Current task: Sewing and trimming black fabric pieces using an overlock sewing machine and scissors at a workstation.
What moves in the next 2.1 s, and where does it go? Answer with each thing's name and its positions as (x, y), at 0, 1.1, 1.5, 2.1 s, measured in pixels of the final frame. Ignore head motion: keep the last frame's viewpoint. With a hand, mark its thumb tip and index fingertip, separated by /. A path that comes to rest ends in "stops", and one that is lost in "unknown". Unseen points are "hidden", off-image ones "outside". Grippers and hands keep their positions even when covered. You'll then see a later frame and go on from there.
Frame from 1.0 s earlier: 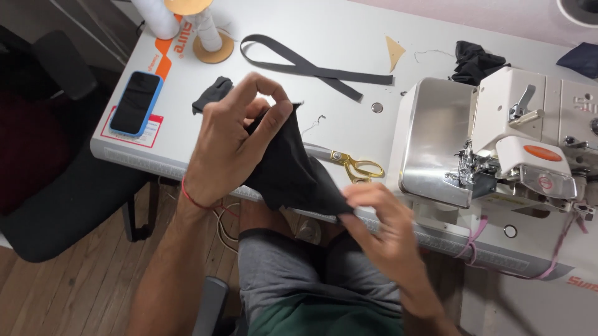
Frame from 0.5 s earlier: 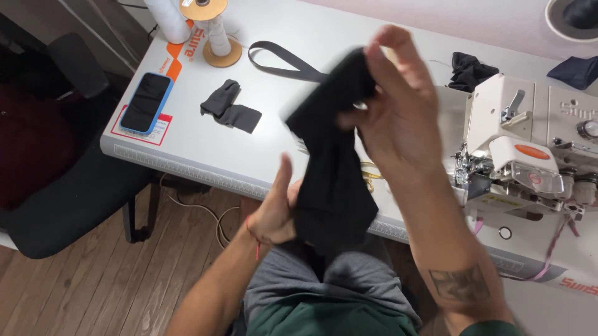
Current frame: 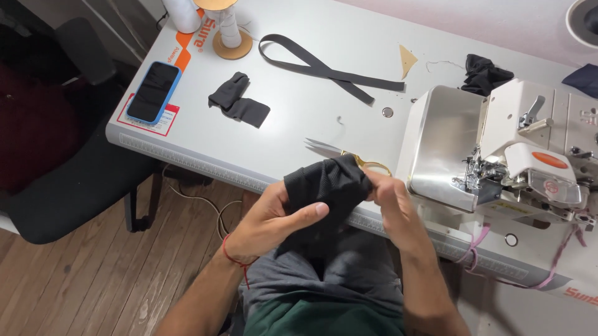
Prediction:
black fabric piece: (327, 194) (329, 202) (318, 214) (299, 244)
left hand: (323, 209)/(336, 190) (290, 203)/(288, 183) (289, 206)/(292, 198) (302, 209)/(302, 207)
right hand: (390, 176)/(341, 186) (363, 211)/(373, 185) (352, 200)/(370, 188) (326, 216)/(322, 213)

